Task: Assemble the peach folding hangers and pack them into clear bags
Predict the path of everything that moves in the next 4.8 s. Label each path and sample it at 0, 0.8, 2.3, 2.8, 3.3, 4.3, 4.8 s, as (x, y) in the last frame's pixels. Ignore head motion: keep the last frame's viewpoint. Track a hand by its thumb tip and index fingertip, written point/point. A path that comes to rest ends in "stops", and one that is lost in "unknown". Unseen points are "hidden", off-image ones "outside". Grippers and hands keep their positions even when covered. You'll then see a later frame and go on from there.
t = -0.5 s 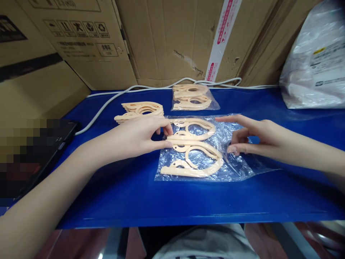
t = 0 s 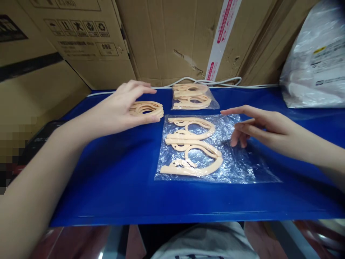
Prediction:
peach folding hanger: (143, 108) (168, 110) (261, 113) (252, 134) (229, 132) (202, 129) (194, 127)
left hand: (159, 117)/(156, 94) (172, 131)/(169, 92) (177, 123)/(180, 117) (166, 135)/(164, 137) (164, 134)/(164, 134) (163, 137)/(164, 134) (161, 135)/(161, 130)
right hand: (237, 125)/(221, 115) (238, 126)/(231, 109) (254, 127)/(250, 88) (249, 146)/(234, 118) (230, 144)/(221, 110) (227, 139)/(219, 104) (217, 134)/(211, 105)

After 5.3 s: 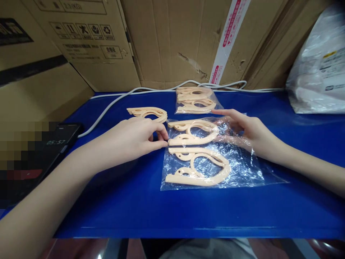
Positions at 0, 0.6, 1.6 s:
left hand: (167, 143)/(165, 142) (171, 144)/(166, 143) (172, 141)/(158, 147)

